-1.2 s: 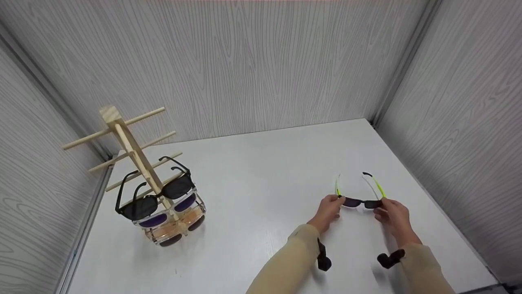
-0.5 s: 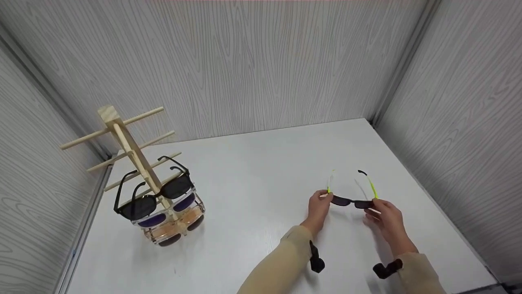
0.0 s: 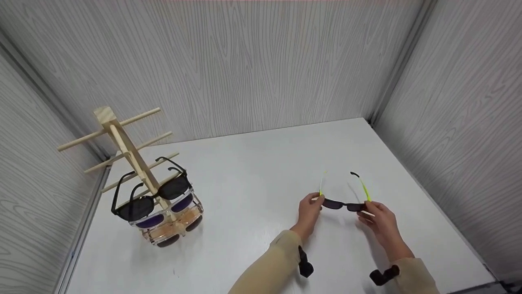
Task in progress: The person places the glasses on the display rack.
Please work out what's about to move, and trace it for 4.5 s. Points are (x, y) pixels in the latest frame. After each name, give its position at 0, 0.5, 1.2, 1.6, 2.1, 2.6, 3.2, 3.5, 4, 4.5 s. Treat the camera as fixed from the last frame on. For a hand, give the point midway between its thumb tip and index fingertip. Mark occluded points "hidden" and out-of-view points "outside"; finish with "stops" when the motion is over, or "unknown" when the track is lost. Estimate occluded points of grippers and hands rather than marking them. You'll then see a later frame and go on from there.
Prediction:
sunglasses with neon green arms: (345, 205) (339, 205) (331, 203) (326, 203) (315, 203) (304, 203) (294, 205) (287, 207) (277, 207) (265, 206)
left hand: (319, 191) (313, 191) (304, 189) (298, 189) (286, 190) (274, 192) (262, 196) (255, 199) (243, 201) (230, 200)
right hand: (361, 198) (356, 199) (349, 195) (343, 194) (332, 193) (321, 191) (311, 191) (304, 190) (294, 191) (283, 188)

